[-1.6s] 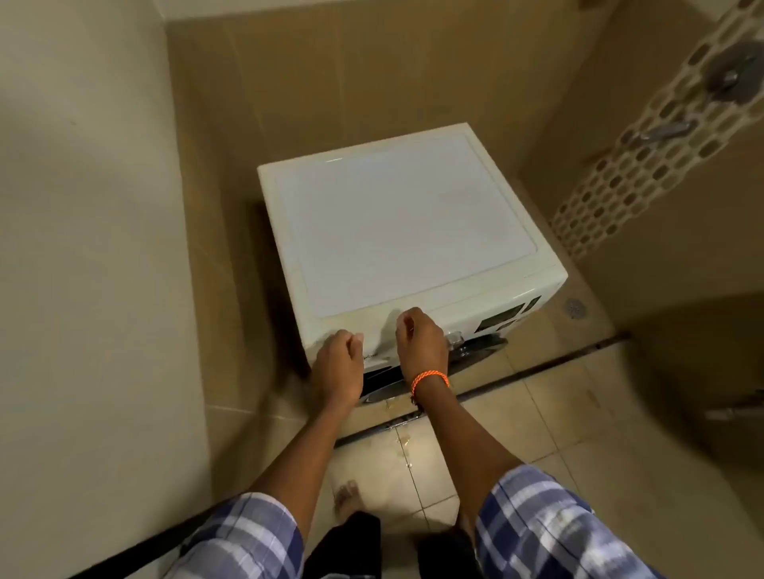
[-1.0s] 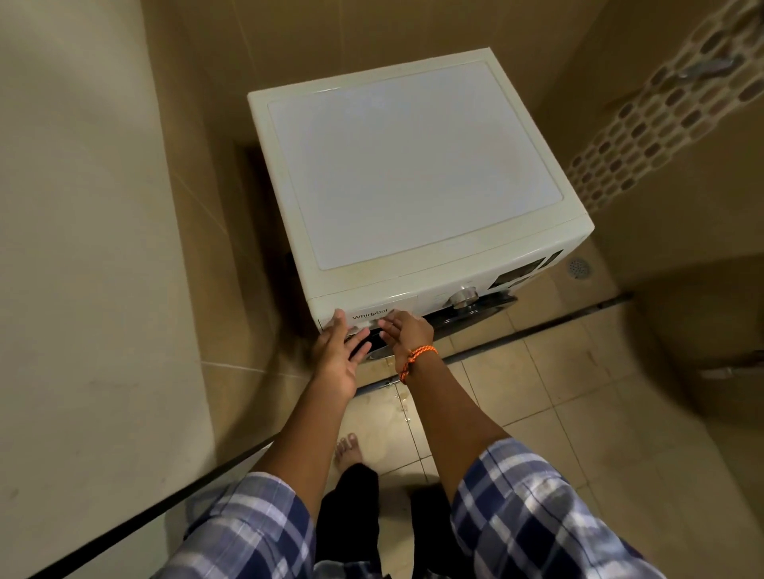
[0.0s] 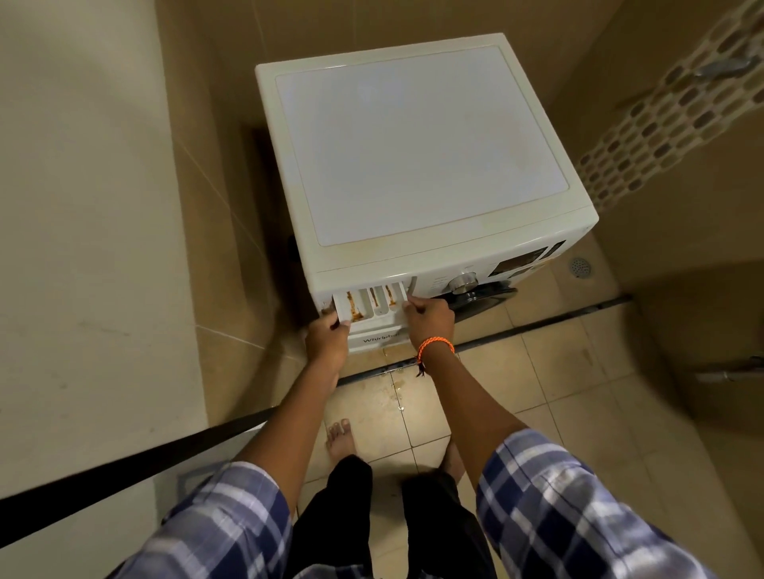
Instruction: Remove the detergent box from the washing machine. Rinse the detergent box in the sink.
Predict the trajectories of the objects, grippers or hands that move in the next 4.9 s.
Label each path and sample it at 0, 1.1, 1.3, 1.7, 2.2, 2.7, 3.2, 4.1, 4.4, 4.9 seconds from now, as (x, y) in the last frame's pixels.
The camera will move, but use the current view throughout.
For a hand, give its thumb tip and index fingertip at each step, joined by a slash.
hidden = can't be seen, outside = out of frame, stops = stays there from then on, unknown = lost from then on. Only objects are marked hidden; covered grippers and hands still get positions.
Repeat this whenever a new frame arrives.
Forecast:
white detergent drawer: (375, 314) (376, 336) (379, 346) (406, 378) (546, 366) outside outside outside outside outside
left hand: (346, 321)/(340, 310) (343, 317)/(351, 318) (350, 339)/(360, 342) (375, 370)/(387, 373) (500, 331)/(514, 343) (728, 378)/(655, 345) outside outside outside outside
right hand: (406, 304)/(404, 299) (404, 310)/(395, 288) (412, 338)/(402, 309) (441, 370)/(449, 327) (587, 368)/(604, 334) outside outside outside outside outside

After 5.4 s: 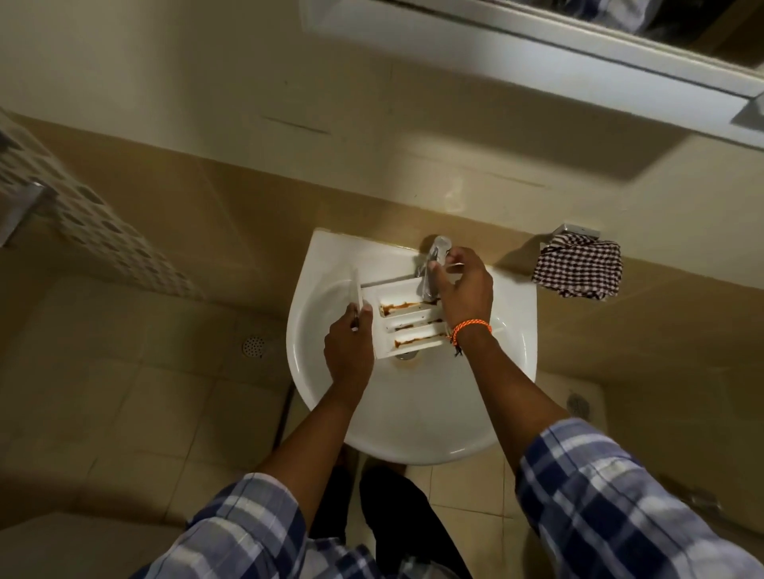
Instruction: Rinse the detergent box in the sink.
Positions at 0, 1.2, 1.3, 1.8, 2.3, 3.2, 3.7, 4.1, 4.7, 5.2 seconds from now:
white detergent drawer: (405, 319) (412, 324) (410, 324) (409, 332) (410, 326) (414, 320) (409, 318) (407, 318) (409, 329) (409, 334)
left hand: (364, 304)/(369, 314) (360, 317)/(369, 341) (357, 316)/(366, 336) (355, 315)/(361, 325) (360, 307)/(363, 311) (358, 310)/(364, 319) (357, 314)/(357, 310) (356, 314)/(355, 314) (354, 316)/(362, 327) (358, 315)/(363, 332)
right hand: (434, 262)/(446, 259) (403, 322)/(399, 317) (431, 311)/(433, 312) (426, 314)/(424, 318) (429, 307)/(424, 314) (401, 315)/(401, 315) (429, 311)/(436, 308) (421, 316)/(427, 308) (409, 326)/(426, 324) (431, 318)/(431, 319)

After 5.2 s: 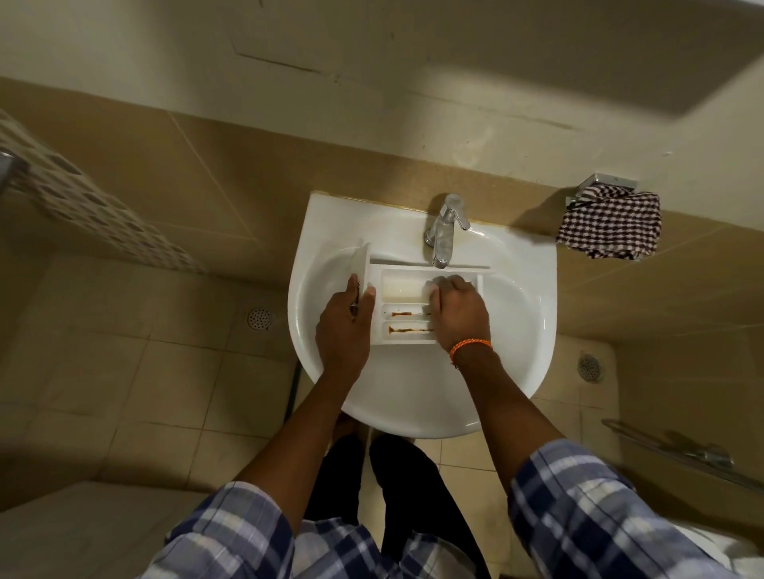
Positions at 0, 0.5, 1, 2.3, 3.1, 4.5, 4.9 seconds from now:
white detergent drawer: (418, 304) (416, 299) (418, 299) (449, 296) (437, 292) (429, 289) (419, 304)
left hand: (363, 287)/(368, 304) (368, 281)/(367, 291) (361, 285)/(366, 285) (385, 291)/(396, 310) (368, 291)/(377, 297) (363, 288)/(369, 299) (371, 287)/(364, 284)
right hand: (442, 287)/(442, 288) (427, 279)/(427, 285) (444, 279)/(432, 281) (415, 292)/(422, 285) (398, 300)/(402, 299) (382, 298)/(389, 289) (424, 291)/(424, 290)

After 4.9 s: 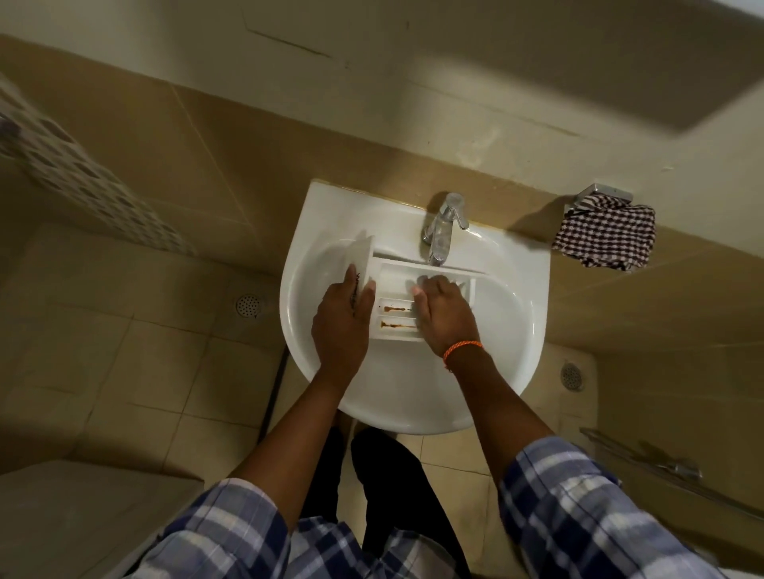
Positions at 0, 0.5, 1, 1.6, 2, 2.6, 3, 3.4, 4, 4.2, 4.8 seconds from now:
white detergent drawer: (413, 300) (389, 296) (419, 295) (443, 313) (425, 306) (424, 292) (412, 287) (412, 281) (414, 278) (411, 278) (409, 282)
left hand: (367, 279)/(360, 276) (388, 275)/(362, 232) (415, 305)/(437, 262) (354, 283)/(374, 264) (350, 307)/(332, 301) (393, 297)/(393, 290) (385, 302)/(383, 296) (382, 287)/(377, 287) (387, 290)/(386, 287) (383, 287)/(382, 282) (380, 293)/(373, 288)
right hand: (419, 287)/(419, 287) (415, 287)/(414, 266) (405, 306)/(446, 216) (487, 330)/(530, 306) (483, 312)/(500, 318) (467, 310)/(507, 304) (432, 309)/(438, 285) (450, 279)/(445, 271) (419, 294)/(423, 266) (416, 284)/(418, 262) (435, 289)/(437, 285)

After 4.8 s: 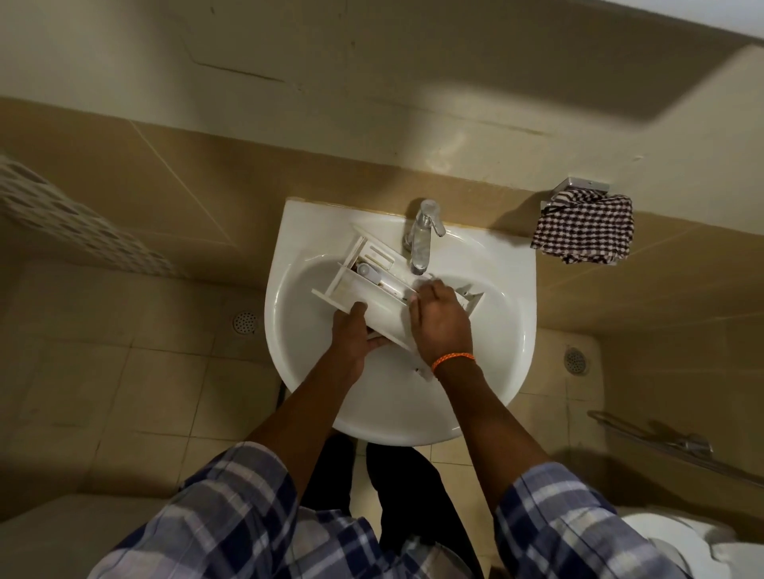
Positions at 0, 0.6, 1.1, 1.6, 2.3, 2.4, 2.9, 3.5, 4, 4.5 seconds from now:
white detergent drawer: (394, 293) (407, 285) (406, 282) (411, 283) (412, 285) (413, 286) (411, 284) (408, 279) stops
left hand: (365, 307)/(359, 300) (373, 281)/(373, 285) (371, 269)/(374, 275) (372, 271)/(374, 279) (377, 263)/(381, 273) (377, 263)/(381, 272) (378, 264)/(393, 279) (376, 261)/(381, 276) (372, 261)/(377, 272) (372, 259)/(369, 269)
right hand: (420, 298)/(423, 292) (439, 305)/(438, 283) (402, 310)/(398, 258) (399, 311)/(398, 269) (427, 301)/(411, 275) (433, 295)/(413, 282) (424, 301)/(410, 277) (423, 295)/(420, 277) (414, 299)/(414, 275) (419, 300)/(411, 270)

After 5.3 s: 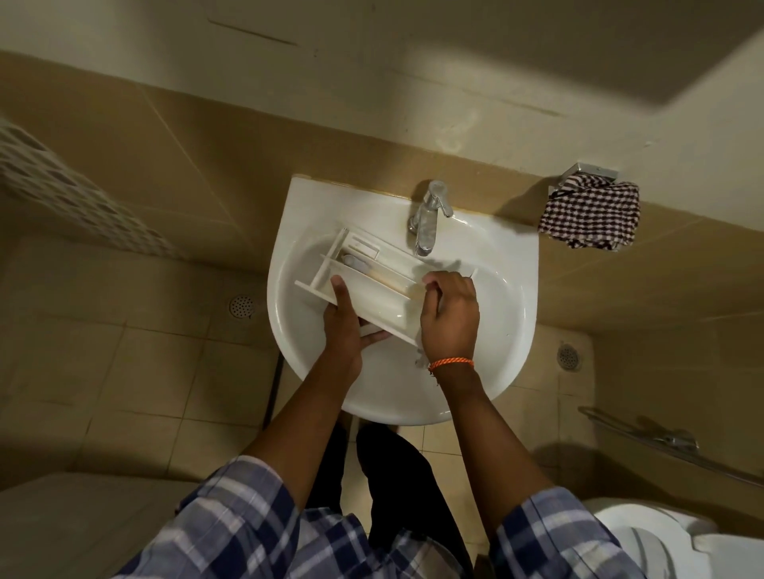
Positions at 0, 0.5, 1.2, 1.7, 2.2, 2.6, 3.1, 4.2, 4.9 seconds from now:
white detergent drawer: (382, 286) (382, 286) (402, 278) (412, 280) (413, 284) (388, 310) (415, 297) (410, 276) (397, 280)
left hand: (338, 276)/(352, 285) (373, 273)/(341, 258) (437, 315)/(369, 277) (445, 313)/(387, 273) (406, 286)/(369, 272) (335, 294)/(345, 299) (380, 272)/(377, 281) (381, 270)/(388, 267) (367, 272)/(364, 264)
right hand: (441, 288)/(427, 284) (431, 308)/(417, 288) (404, 299)/(396, 283) (413, 298)/(402, 301) (437, 304)/(428, 292) (419, 306)/(422, 311) (444, 306)/(445, 299) (415, 288)/(408, 255) (406, 292)/(406, 283)

